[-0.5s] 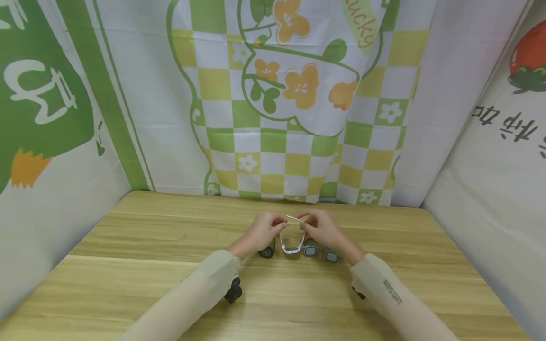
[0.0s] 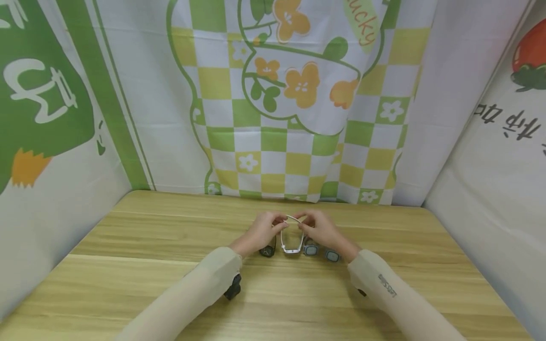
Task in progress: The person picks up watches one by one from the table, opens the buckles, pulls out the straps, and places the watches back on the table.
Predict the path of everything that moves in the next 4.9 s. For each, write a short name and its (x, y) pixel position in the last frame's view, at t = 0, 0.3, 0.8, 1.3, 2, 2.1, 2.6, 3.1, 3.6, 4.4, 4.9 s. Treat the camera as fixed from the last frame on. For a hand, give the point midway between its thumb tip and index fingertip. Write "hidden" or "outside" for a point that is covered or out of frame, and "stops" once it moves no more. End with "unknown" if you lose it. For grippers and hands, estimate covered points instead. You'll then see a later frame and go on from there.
left hand: (281, 221) (281, 220) (280, 220) (280, 221) (279, 222) (279, 221) (285, 220) (293, 223) (299, 227) (302, 235) (300, 235)
right hand: (289, 221) (289, 220) (288, 221) (287, 222) (289, 221) (290, 221) (299, 222) (307, 226) (310, 231) stops

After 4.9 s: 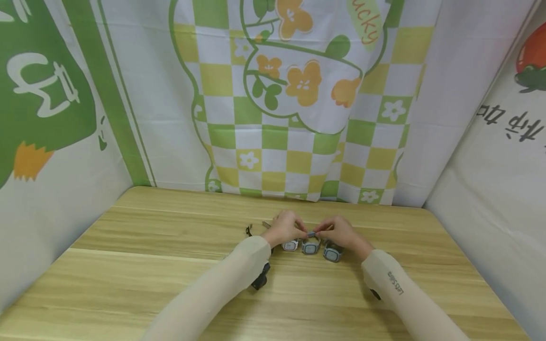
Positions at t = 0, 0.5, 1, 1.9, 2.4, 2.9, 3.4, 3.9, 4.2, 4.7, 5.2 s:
light blue digital watch: (311, 243) (311, 241) (312, 239) (313, 236) (314, 235) (315, 233) stops
left hand: (300, 233) (301, 230) (301, 227) (305, 225) (306, 225) (308, 222) (308, 223) (307, 224) (306, 224) (304, 225) (308, 222)
right hand: (308, 232) (309, 230) (310, 226) (310, 224) (311, 223) (313, 220) stops

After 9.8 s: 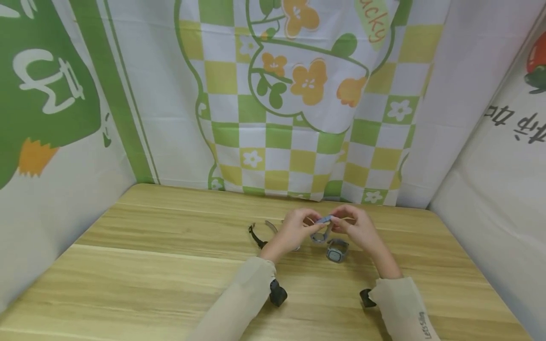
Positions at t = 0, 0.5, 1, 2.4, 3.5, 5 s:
right hand: (322, 216) (325, 215) (321, 214) (323, 214) (330, 201) (328, 201)

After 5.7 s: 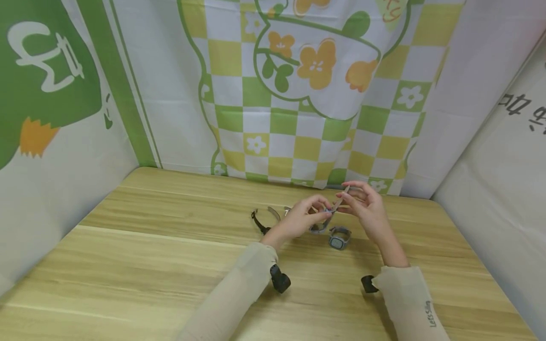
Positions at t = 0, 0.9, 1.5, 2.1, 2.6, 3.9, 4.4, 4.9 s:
left hand: (323, 210) (323, 206) (323, 207) (324, 209) (324, 207) (325, 209) (323, 206) (318, 198)

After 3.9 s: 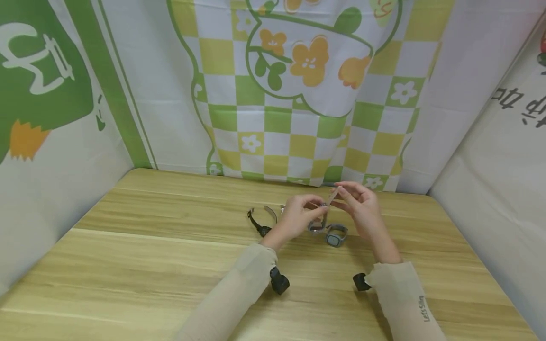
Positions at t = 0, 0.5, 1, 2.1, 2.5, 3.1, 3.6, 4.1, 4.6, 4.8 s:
left hand: (320, 207) (319, 204) (313, 196) (311, 194) stops
right hand: (329, 186) (328, 183) (328, 184) (319, 200) (317, 202) (315, 203) (316, 201) (316, 201) (317, 198) (319, 197)

